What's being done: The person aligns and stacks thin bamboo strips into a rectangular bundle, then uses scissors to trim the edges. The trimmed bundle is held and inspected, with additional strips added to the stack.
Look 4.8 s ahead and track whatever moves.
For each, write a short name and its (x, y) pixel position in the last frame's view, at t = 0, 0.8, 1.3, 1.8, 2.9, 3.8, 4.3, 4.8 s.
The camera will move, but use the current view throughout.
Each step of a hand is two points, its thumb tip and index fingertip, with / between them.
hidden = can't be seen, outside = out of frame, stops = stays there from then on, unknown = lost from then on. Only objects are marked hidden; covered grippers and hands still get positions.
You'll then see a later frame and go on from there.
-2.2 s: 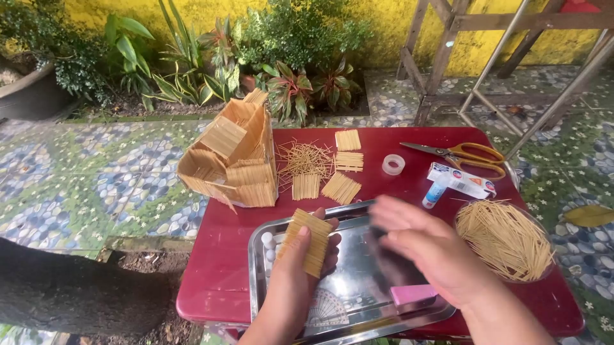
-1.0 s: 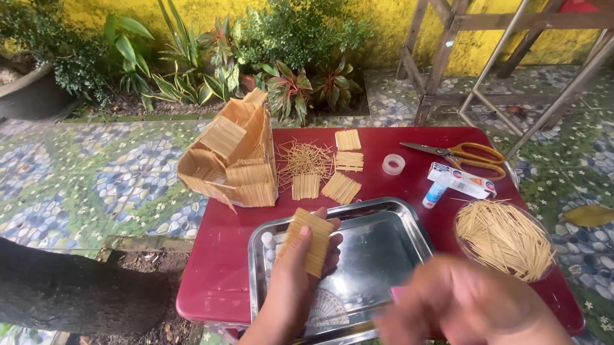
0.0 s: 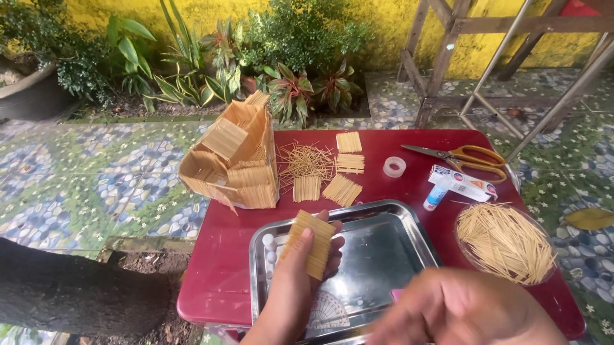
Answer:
right hand: (431, 311)/(360, 311) (392, 248)/(376, 210) unknown

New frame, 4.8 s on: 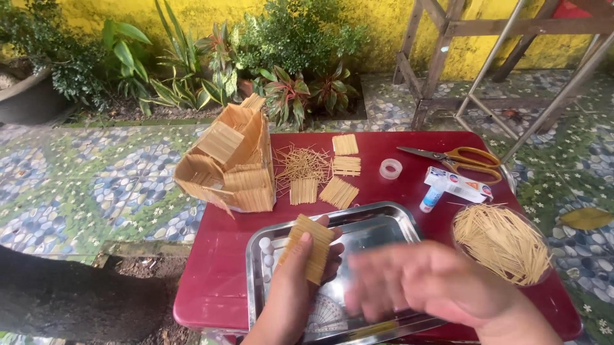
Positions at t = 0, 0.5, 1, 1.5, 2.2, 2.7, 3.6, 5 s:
right hand: (399, 278)/(351, 257) (387, 261)/(355, 227) (402, 304)/(350, 288) (379, 257)/(360, 216) (386, 265)/(370, 229) (382, 279)/(353, 254) (408, 312)/(355, 291) (392, 243)/(384, 216)

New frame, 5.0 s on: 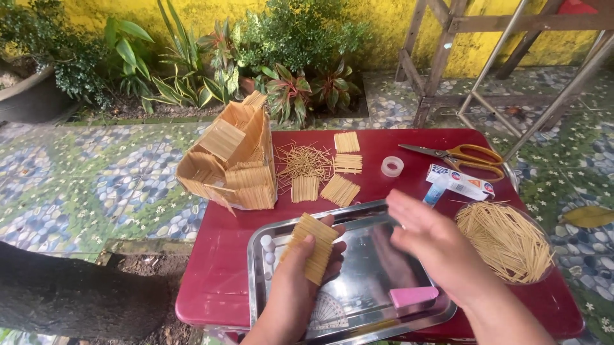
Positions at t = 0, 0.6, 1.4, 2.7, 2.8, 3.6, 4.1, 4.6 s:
large rectangular panel of bamboo strips: (310, 248) (313, 247) (318, 248) (357, 242) (357, 242) (363, 241) (349, 249) (351, 249)
left hand: (310, 239)/(328, 218) (305, 235)/(337, 216) (315, 238)/(345, 220) (340, 243)/(334, 259) (339, 242)/(337, 255) (338, 246)/(337, 240) (352, 254)/(354, 248) (346, 248)/(352, 245)
right hand: (392, 240)/(384, 214) (370, 246)/(361, 226) (383, 226)/(388, 252) (374, 236)/(381, 253) (375, 235)/(381, 252) (383, 232)/(380, 233) (364, 248)/(362, 226) (362, 253)/(361, 260)

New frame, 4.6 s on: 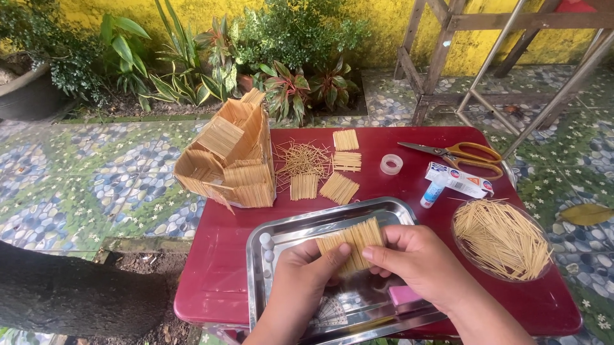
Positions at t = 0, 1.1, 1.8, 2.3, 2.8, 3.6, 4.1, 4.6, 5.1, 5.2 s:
large rectangular panel of bamboo strips: (351, 247) (377, 222) (379, 219) (379, 220) (372, 223) (372, 224) (351, 238) (349, 248) stops
left hand: (347, 246)/(353, 243) (343, 255)/(345, 243) (396, 342)/(439, 319) outside outside outside (350, 249)/(354, 244) (351, 254)/(359, 245) (351, 253)/(354, 246) (350, 252)/(354, 245)
right hand: (363, 251)/(362, 257) (390, 228)/(376, 222) (393, 224)/(382, 222) (394, 226)/(383, 223) (385, 229)/(375, 228) (384, 230)/(379, 234) (366, 245)/(355, 244) (362, 250)/(357, 262) (359, 255)/(351, 249) (360, 254)/(351, 250)

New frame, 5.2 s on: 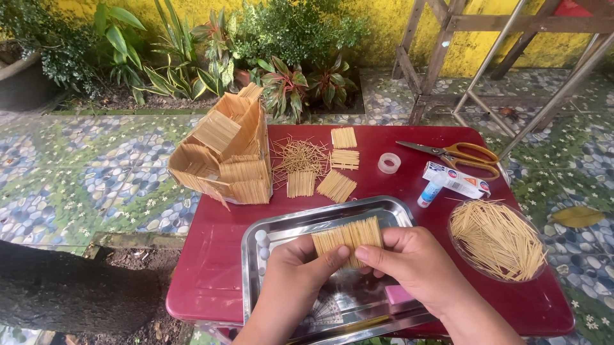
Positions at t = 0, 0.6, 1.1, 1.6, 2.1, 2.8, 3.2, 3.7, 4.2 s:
large rectangular panel of bamboo strips: (348, 245) (352, 246) (354, 247) (351, 243) (348, 241) (328, 234) (320, 240) (331, 255) (316, 233)
left hand: (348, 250)/(351, 242) (348, 250)/(353, 245) (344, 250)/(345, 251) (342, 248)/(344, 248) (340, 247)/(340, 248) (319, 232)/(323, 227) (307, 228)/(326, 215) (324, 242)/(341, 233) (304, 224)/(327, 214)
right hand: (357, 252)/(349, 247) (357, 253)/(348, 247) (359, 252)/(351, 247) (362, 250)/(349, 240) (364, 248)/(354, 243) (373, 241)/(362, 232) (363, 244)/(356, 231) (362, 242)/(360, 236) (366, 259)/(375, 278)

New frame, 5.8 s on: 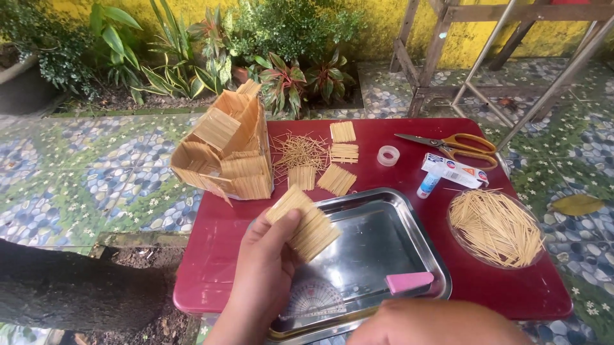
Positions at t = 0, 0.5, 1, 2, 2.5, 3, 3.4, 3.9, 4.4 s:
large rectangular panel of bamboo strips: (302, 223) (323, 232) (347, 224) (262, 233) (276, 230) (362, 207) (417, 224) stops
left hand: (295, 214)/(296, 208) (325, 223)/(329, 227) (350, 233)/(355, 213) (258, 231)/(265, 227) (276, 231)/(281, 225) (365, 228)/(374, 199) (353, 255)/(361, 235) (238, 157)/(243, 159) (241, 151)/(234, 152)

